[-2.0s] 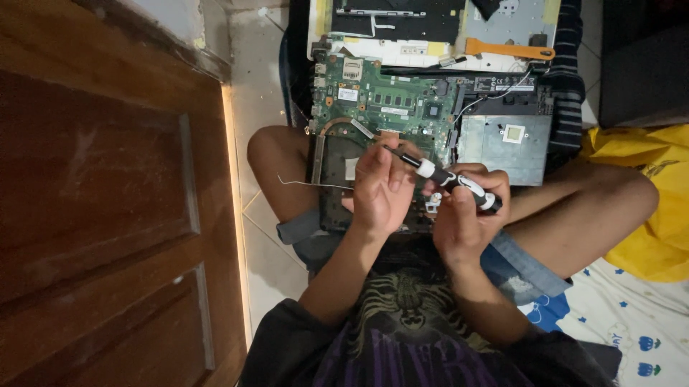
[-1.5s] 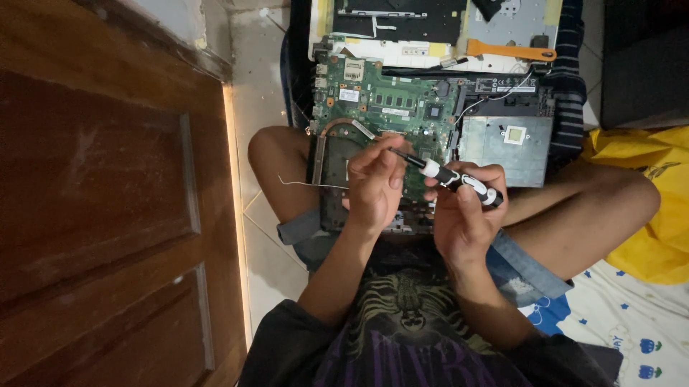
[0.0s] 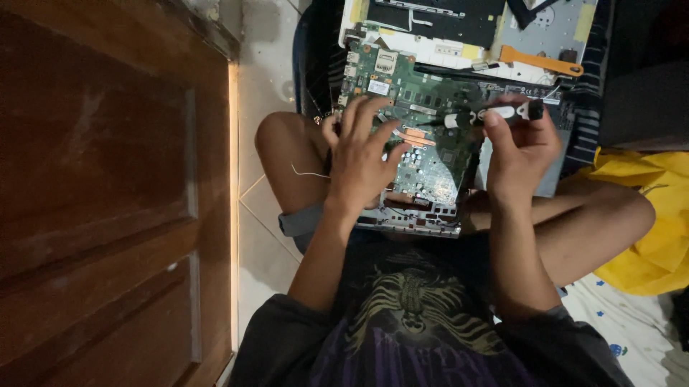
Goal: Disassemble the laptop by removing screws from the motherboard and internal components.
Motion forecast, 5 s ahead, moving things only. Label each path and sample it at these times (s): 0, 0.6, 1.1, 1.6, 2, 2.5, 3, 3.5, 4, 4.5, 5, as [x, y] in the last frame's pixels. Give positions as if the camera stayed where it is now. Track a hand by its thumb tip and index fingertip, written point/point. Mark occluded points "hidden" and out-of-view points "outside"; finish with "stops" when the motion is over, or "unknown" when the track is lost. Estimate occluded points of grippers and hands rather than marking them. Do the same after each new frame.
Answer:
black and white screwdriver: [482, 117] [460, 117] [461, 120] [444, 128] [441, 130] [422, 128] [404, 133] [414, 137] stops
left hand: [410, 144]/[398, 127] [406, 144]/[390, 126] [400, 141]/[392, 130] [392, 140]/[393, 127] [390, 140]/[392, 126] [399, 146]/[399, 140] [394, 148]/[395, 139] [392, 149]/[398, 134] [395, 149]/[395, 141] [394, 152]/[391, 143] [401, 150]/[397, 142]
right hand: [485, 111]/[504, 100] [448, 116]/[467, 102] [450, 116]/[464, 103] [436, 126]/[450, 112] [429, 128]/[444, 114] [405, 135]/[420, 109] [402, 141]/[400, 116] [399, 142]/[400, 124] [410, 136]/[420, 128] [418, 142]/[417, 135] [412, 140]/[415, 129]

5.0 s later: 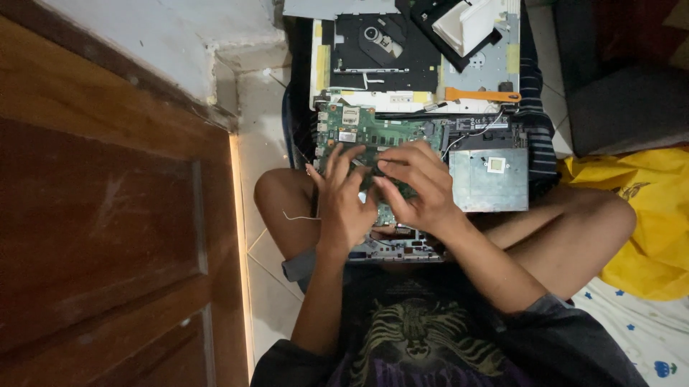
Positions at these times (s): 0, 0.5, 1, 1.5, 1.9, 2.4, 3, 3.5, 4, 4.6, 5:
black and white screwdriver: [379, 171] [375, 175] [379, 178] [372, 189] [371, 188] [378, 182] [380, 178] [370, 173] [369, 185] [378, 183] [379, 174]
left hand: [378, 185]/[374, 179] [382, 185]/[381, 171] [375, 182]/[380, 174] [387, 183]/[384, 176] [385, 182]/[383, 168] [383, 183]/[360, 150] [386, 183]/[370, 164] [371, 179]/[367, 158] [383, 187]/[378, 171] [341, 170]/[331, 153] [350, 177]/[335, 148]
right hand: [374, 176]/[375, 167] [370, 182]/[374, 170] [371, 179]/[376, 159] [369, 186]/[363, 176] [364, 189]/[360, 173] [369, 188]/[369, 172] [369, 183]/[387, 170] [374, 179]/[381, 169] [368, 185]/[365, 174] [367, 195]/[367, 176] [379, 181]/[365, 159]

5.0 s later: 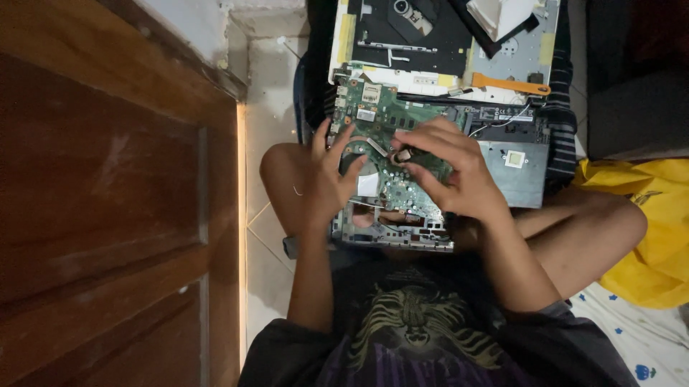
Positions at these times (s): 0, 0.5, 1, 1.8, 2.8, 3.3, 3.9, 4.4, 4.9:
black and white screwdriver: [404, 156] [404, 155] [417, 148] [413, 159] [474, 150] [461, 160] [431, 159] [431, 156] [423, 158]
left hand: [365, 158]/[353, 126] [363, 158]/[353, 124] [366, 154]/[352, 123] [378, 162]/[373, 138] [391, 164]/[387, 163] [371, 156]/[354, 140] [371, 156]/[327, 140] stops
right hand: [402, 164]/[391, 138] [394, 168]/[395, 144] [393, 157]/[410, 136] [388, 167]/[401, 153] [464, 141]/[474, 142] [439, 164]/[448, 154] [412, 162]/[418, 154] [413, 161]/[419, 152] [405, 164]/[411, 155]

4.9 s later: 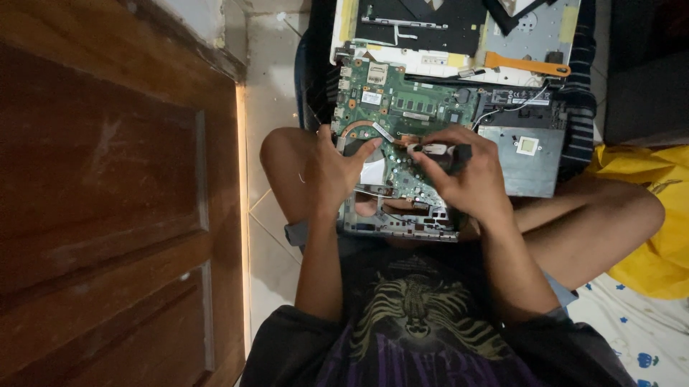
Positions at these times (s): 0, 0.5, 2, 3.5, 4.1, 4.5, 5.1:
black and white screwdriver: [434, 149] [422, 142] [410, 142] [446, 133] [575, 144] [547, 144] [523, 146]
left hand: [377, 141]/[334, 132] [378, 143]/[335, 130] [376, 142]/[332, 129] [377, 146]/[333, 133] [448, 139]/[443, 124] [465, 143]/[455, 121] [456, 155]/[454, 155]
right hand: [414, 156]/[421, 145] [392, 137]/[426, 154] [384, 135]/[402, 142] [430, 119]/[457, 146] [581, 137]/[594, 137] [547, 140]/[560, 137] [529, 142]/[529, 134]

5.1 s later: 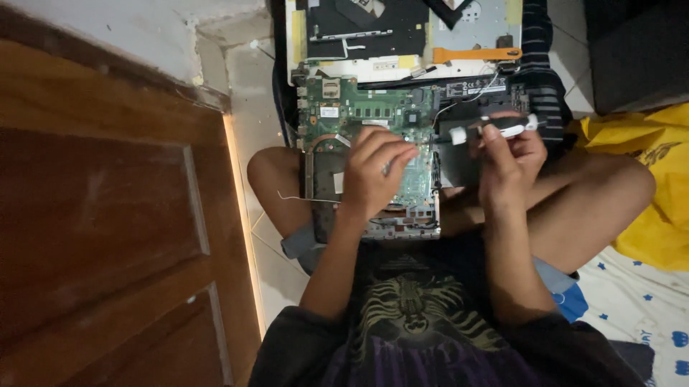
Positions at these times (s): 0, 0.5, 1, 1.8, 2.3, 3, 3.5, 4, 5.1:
black and white screwdriver: [484, 130] [463, 142] [467, 170] [464, 191] [466, 191] [451, 166] [449, 157] [434, 123] [415, 120]
left hand: [417, 150]/[414, 150] [362, 144]/[360, 144] [369, 167]/[368, 159] [384, 183]/[379, 171] [381, 178]/[379, 168] [387, 164]/[384, 155] [368, 160]/[364, 135] [367, 138]/[358, 129] [365, 141]/[362, 137]
right hand: [487, 126]/[490, 117] [459, 141]/[469, 131] [456, 180]/[476, 155] [454, 202]/[480, 178] [456, 204]/[483, 178] [455, 169]/[459, 154] [455, 157]/[452, 143] [413, 125]/[434, 112] [395, 116]/[417, 106]

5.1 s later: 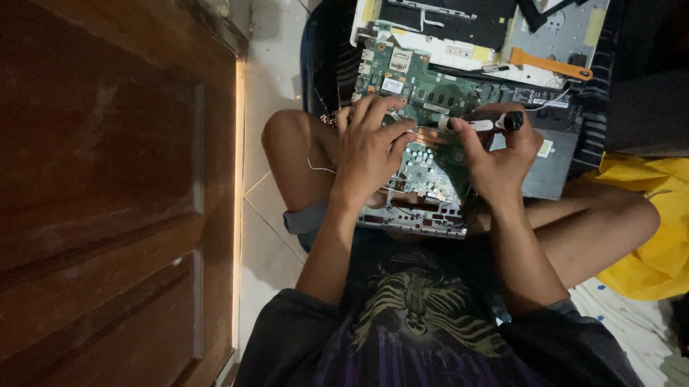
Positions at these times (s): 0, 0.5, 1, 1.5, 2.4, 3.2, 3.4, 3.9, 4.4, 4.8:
black and white screwdriver: [476, 125] [466, 128] [437, 111] [441, 108] [447, 120] [437, 130] [441, 119] [439, 111] stops
left hand: [415, 134]/[412, 130] [414, 134]/[411, 131] [408, 131]/[410, 114] [421, 120]/[422, 100] [414, 130]/[418, 117] [402, 131]/[416, 124] [400, 131]/[415, 116] [407, 130]/[407, 126] [397, 133]/[405, 130] [396, 131]/[411, 122]
right hand: [456, 116]/[482, 111] [443, 123]/[467, 114] [413, 124]/[450, 109] [410, 119]/[438, 100] [423, 108]/[483, 128] [431, 142]/[428, 116] [420, 132]/[456, 121] [448, 110]/[438, 92] [452, 111]/[442, 89] [425, 116]/[436, 94]

